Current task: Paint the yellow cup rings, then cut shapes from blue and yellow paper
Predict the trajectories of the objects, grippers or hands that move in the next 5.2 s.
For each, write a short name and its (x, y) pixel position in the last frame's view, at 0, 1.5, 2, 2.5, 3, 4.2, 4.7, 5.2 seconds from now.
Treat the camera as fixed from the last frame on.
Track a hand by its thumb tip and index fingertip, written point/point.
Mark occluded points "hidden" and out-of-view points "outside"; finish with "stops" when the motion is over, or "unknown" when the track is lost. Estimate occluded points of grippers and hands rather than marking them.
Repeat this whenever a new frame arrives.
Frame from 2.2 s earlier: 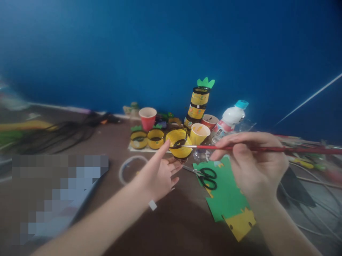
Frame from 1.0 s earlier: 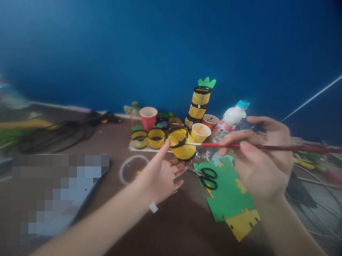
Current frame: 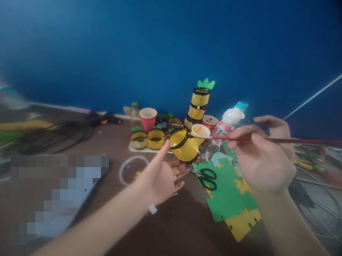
red paintbrush: (265, 140) (261, 143) (264, 141) (264, 164) (260, 143) (203, 170) (211, 175) (242, 140)
ribbed yellow cup ring with black rims: (184, 146) (189, 149) (189, 150) (178, 140) (177, 145) (183, 155) (186, 154) (173, 141)
left hand: (172, 142)/(190, 159) (174, 142)/(194, 162) (174, 142)/(193, 162) (174, 144)/(176, 148) (176, 155)/(167, 134) (181, 171)/(184, 141) (173, 162)/(177, 137) (168, 153)/(166, 130)
right hand: (250, 135)/(262, 124) (241, 145)/(246, 125) (246, 140)/(251, 123) (222, 138)/(232, 123) (245, 132)/(248, 119) (194, 167)/(189, 139) (195, 169)/(193, 135) (281, 124)/(252, 127)

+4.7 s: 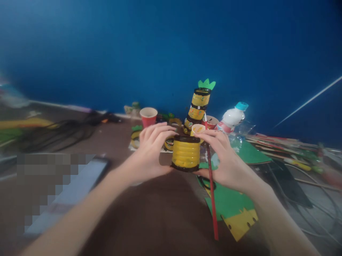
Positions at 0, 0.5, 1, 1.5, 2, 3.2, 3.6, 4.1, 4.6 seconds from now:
red paintbrush: (211, 174) (241, 141) (253, 148) (252, 150) (254, 149) (257, 148) (263, 141) (266, 138) (275, 138)
ribbed yellow cup ring with black rims: (186, 154) (173, 141) (178, 142) (177, 142) (178, 143) (179, 140) (181, 140) (181, 140) (157, 117)
left hand: (173, 162)/(177, 137) (168, 152)/(166, 129) (172, 155)/(169, 130) (171, 155)/(169, 130) (170, 154)/(169, 129) (170, 152)/(167, 128) (170, 153)/(169, 127) (170, 154)/(168, 127) (153, 134)/(144, 105)
right hand: (194, 169)/(193, 135) (279, 126)/(251, 128) (249, 138)/(238, 134) (251, 138)/(244, 135) (256, 137)/(248, 136) (266, 129)/(251, 135) (270, 124)/(257, 130) (264, 123)/(255, 129) (272, 122)/(258, 128)

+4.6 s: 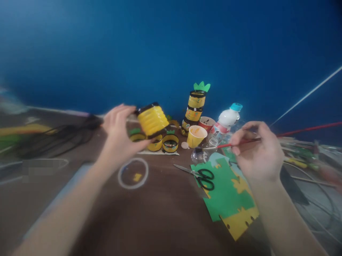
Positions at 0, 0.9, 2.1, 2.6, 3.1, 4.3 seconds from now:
red paintbrush: (265, 138) (280, 139) (208, 201) (218, 201) (222, 182) (213, 179)
ribbed yellow cup ring with black rims: (153, 120) (153, 123) (136, 113) (126, 107) (134, 112) (175, 144)
black-handled scissors: (201, 177) (201, 177) (200, 175) (207, 180) stops
green paper sheet with cutouts: (222, 191) (222, 191) (236, 185) (247, 189) (233, 202) (233, 202)
yellow paper sheet: (239, 223) (239, 223) (263, 207) (270, 200) (267, 197) (267, 197)
left hand: (150, 137)/(140, 110) (146, 136)/(143, 113) (135, 130)/(118, 101) (131, 125)/(107, 94) (133, 128)/(119, 101) (164, 155)/(167, 136)
right hand: (261, 123)/(249, 129) (275, 123)/(252, 126) (191, 184)/(185, 178) (203, 184)/(196, 179) (207, 158)/(200, 151) (201, 161)/(194, 155)

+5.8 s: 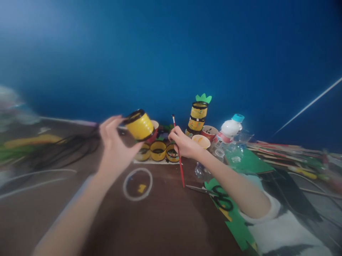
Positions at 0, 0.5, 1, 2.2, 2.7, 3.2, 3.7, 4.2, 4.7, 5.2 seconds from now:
red paintbrush: (178, 151) (176, 151) (178, 153) (206, 119) (220, 85) (217, 85) (217, 85) (217, 87) (222, 86) (222, 95)
yellow cup ring with black rims: (173, 153) (173, 153) (173, 155) (193, 123) (203, 92) (201, 94) (200, 96) stops
right hand: (178, 144)/(170, 143) (178, 145)/(168, 144) (179, 147)/(171, 147) (204, 114)/(200, 113) (219, 81)/(218, 75) (213, 79)/(215, 75) (217, 80)/(216, 75) (216, 85)/(214, 78) (219, 89)/(221, 80) (217, 90)/(214, 87)

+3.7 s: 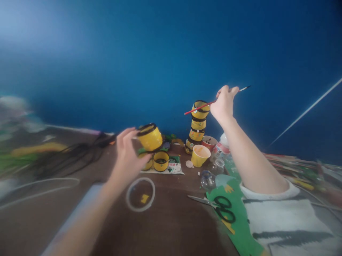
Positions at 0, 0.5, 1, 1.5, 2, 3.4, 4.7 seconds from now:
red paintbrush: (216, 101) (216, 102) (220, 102) (221, 111) (217, 114) (215, 109) (224, 108)
yellow cup ring with black rims: (201, 110) (200, 110) (201, 110) (200, 110) (199, 110) (199, 111) (212, 106)
right hand: (216, 97)/(215, 93) (215, 101)/(213, 95) (218, 104)/(219, 97) (216, 106)/(214, 103) (209, 113)/(206, 114) (208, 108)/(204, 110) (219, 102)/(216, 105)

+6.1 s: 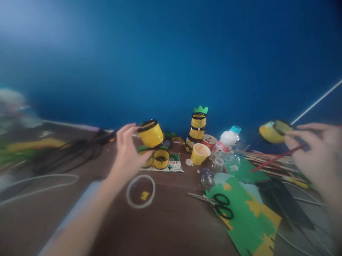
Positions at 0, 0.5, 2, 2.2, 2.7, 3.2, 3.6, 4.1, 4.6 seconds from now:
red paintbrush: (297, 149) (272, 170) (234, 170) (234, 170) (231, 172) (230, 174) (237, 169) (166, 113) (160, 117)
ribbed yellow cup ring with black rims: (151, 134) (152, 139) (181, 157) (179, 156) (179, 157) stops
yellow cup ring with black rims: (275, 132) (261, 167) stops
left hand: (151, 150)/(141, 128) (151, 152)/(145, 132) (176, 164)/(183, 153) (176, 163)/(182, 152) (176, 167)/(182, 156) (178, 172)/(180, 159) (177, 159)/(173, 146) (140, 136)/(149, 135) (139, 137)/(147, 136)
right hand: (285, 137)/(281, 136) (263, 169)/(255, 163) (223, 152)/(217, 151) (224, 152)/(217, 151) (220, 155)/(215, 154) (222, 156)/(212, 155) (211, 144)/(203, 143) (154, 120)/(154, 118) (164, 135)/(163, 130)

